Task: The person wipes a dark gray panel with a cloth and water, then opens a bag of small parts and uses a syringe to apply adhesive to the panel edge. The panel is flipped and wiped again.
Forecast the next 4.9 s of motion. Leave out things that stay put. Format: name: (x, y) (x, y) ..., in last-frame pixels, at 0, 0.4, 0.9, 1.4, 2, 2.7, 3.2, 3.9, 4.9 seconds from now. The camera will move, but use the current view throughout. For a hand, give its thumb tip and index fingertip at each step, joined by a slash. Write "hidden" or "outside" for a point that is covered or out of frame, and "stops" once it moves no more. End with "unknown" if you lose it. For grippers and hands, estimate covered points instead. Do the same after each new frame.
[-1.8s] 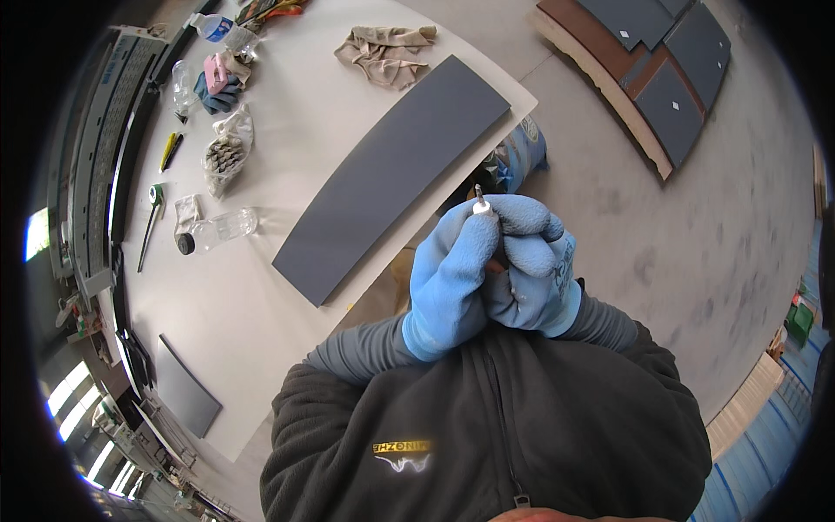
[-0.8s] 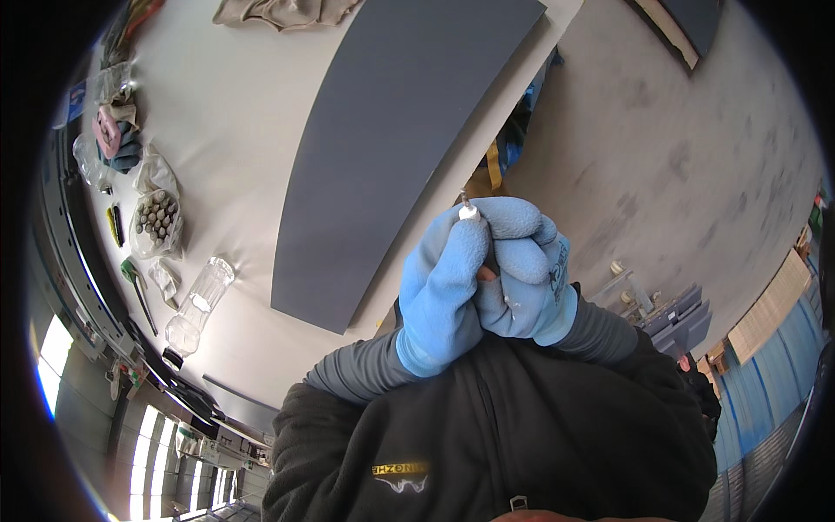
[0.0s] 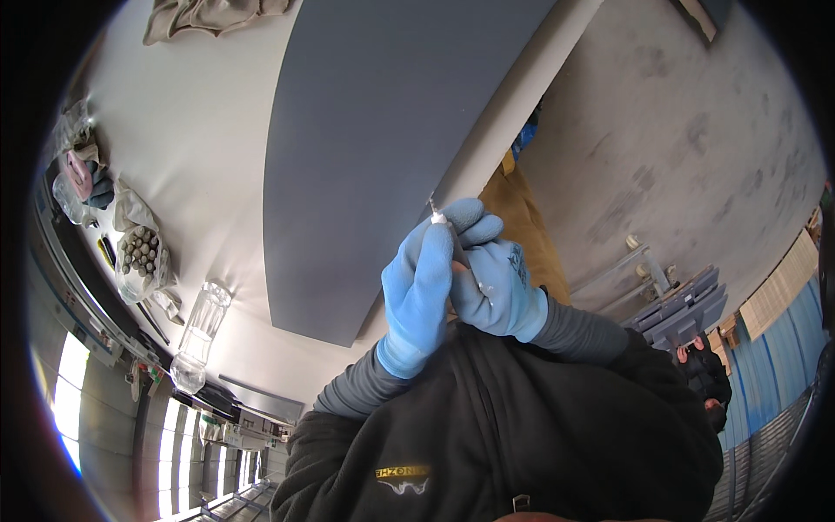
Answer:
left hand: (437, 235)/(469, 207) (438, 229)/(468, 217) (448, 228)/(464, 214) stops
right hand: (441, 272)/(432, 248) (454, 262)/(427, 232) (452, 261)/(431, 257) (454, 262)/(433, 259) (455, 263)/(433, 262) (456, 257)/(433, 265) (458, 254)/(436, 266) (455, 262)/(446, 285) (456, 260)/(441, 282)

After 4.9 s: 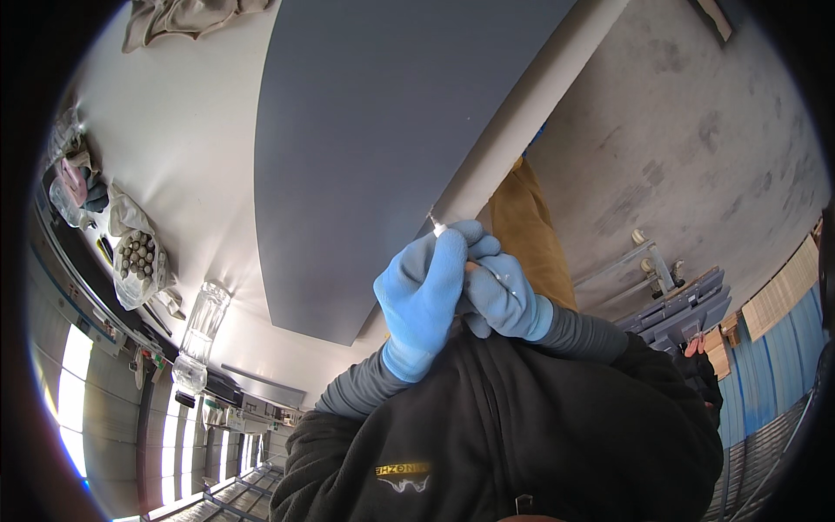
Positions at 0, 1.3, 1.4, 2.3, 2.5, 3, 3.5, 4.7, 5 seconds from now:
adhesive tube with white nozzle: (457, 252) (455, 255) (455, 255) (453, 259) (454, 258) (453, 262) (469, 318) (491, 266) (501, 193)
left hand: (451, 239)/(470, 229) (452, 245)/(462, 238) (452, 247)/(460, 237) (453, 250)/(460, 241) (449, 247)/(461, 241) (450, 250)/(465, 243) (434, 314)/(471, 264) (391, 352)/(377, 310) (380, 341)/(382, 302)
right hand: (458, 270)/(442, 291) (458, 273)/(448, 297) (459, 274)/(447, 295) (456, 278)/(442, 301) (457, 273)/(443, 300) (455, 284)/(439, 301) (475, 358)/(475, 307) (474, 291)/(476, 279) (477, 212)/(497, 201)

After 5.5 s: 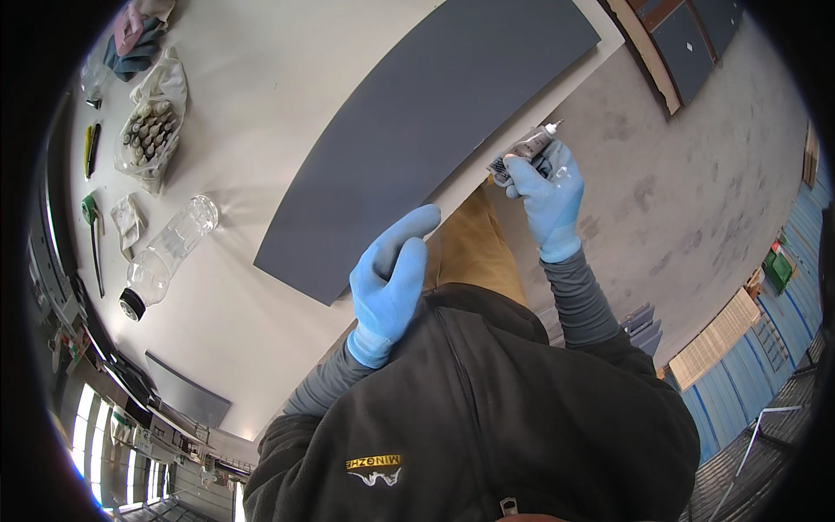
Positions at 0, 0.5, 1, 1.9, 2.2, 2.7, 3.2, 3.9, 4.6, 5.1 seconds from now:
adhesive tube with white nozzle: (526, 149) (513, 158) (506, 157) (515, 162) (536, 149) (522, 158) (523, 164) (531, 152) (524, 167) (510, 175)
right hand: (511, 157)/(521, 148) (494, 160)/(510, 144) (487, 154)/(503, 142) (492, 159)/(505, 151) (511, 141)/(525, 137) (496, 154)/(512, 148) (500, 159)/(517, 150) (510, 142)/(524, 142) (500, 156)/(513, 150) (503, 166)/(506, 161)

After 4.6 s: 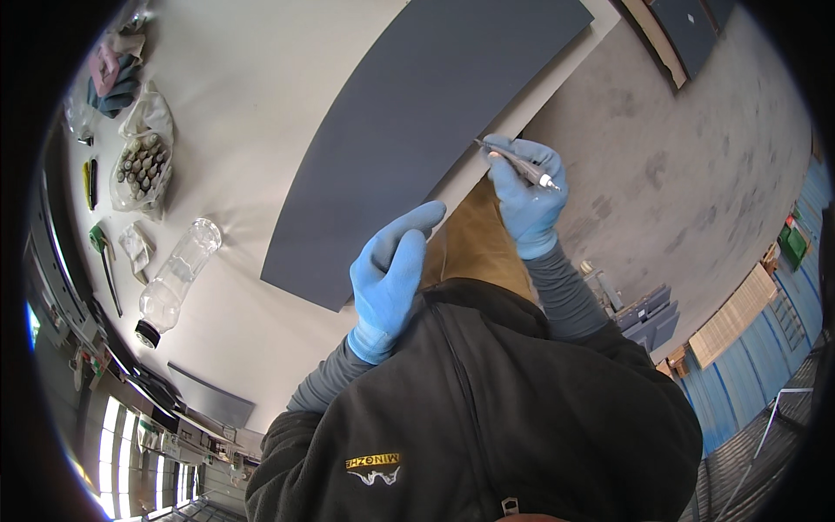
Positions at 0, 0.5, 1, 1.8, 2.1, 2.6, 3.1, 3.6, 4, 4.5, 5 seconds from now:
adhesive tube with white nozzle: (519, 164) (505, 174) (502, 169) (497, 176) (499, 175) (492, 179) (502, 175) (523, 179) (560, 172) (566, 173) (529, 177)
left hand: (413, 238)/(427, 211) (403, 237)/(419, 212) (407, 235)/(423, 209) (412, 235)/(427, 210) (412, 236)/(428, 209) (413, 232)/(428, 207) (414, 230)/(429, 205) (425, 222)/(431, 187) (504, 207)/(474, 128) (487, 220)/(458, 145) (437, 235)/(381, 186)
right hand: (493, 154)/(506, 147) (498, 164)/(499, 161) (492, 163)/(490, 155) (488, 175)/(487, 163) (483, 173)/(487, 163) (481, 177)/(477, 163) (491, 174)/(493, 164) (505, 172)/(515, 164) (537, 163)/(543, 153) (543, 165)/(551, 157) (504, 174)/(508, 161)

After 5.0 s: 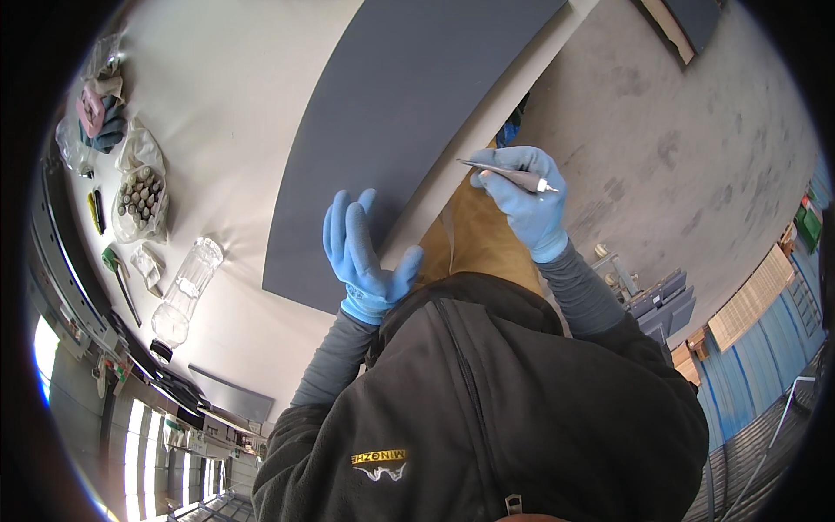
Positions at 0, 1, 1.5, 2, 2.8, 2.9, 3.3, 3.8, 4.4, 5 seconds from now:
adhesive tube with white nozzle: (514, 176) (530, 155) (486, 169) (515, 156) (317, 124) (245, 134) hidden hidden hidden hidden
left hand: (419, 242)/(355, 201) (405, 230)/(350, 195) (404, 229)/(352, 193) (403, 228)/(355, 189) (365, 263)/(318, 227) (346, 276)/(301, 243) (297, 300)/(266, 279) (314, 272)/(279, 261) (317, 287)/(289, 291) (330, 298)/(317, 302)
right hand: (486, 175)/(490, 161) (500, 151)/(506, 139) (465, 164)/(466, 153) (485, 151)/(496, 143) (301, 141)/(304, 121) (231, 152)/(231, 135) (161, 143)/(149, 144) (114, 153)/(101, 166) outside outside

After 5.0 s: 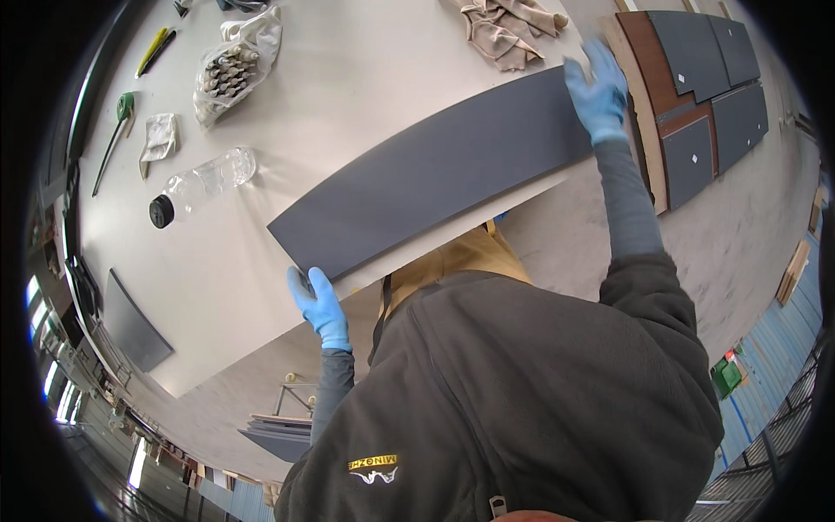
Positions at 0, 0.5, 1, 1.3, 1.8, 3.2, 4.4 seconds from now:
left hand: (314, 270)/(292, 269) (332, 260)/(292, 263) stops
right hand: (565, 58)/(586, 41) (529, 160)/(546, 129) (552, 162)/(558, 159) (531, 172)/(540, 172) (528, 170)/(534, 177) (529, 169)/(532, 175) (586, 116)/(603, 115)

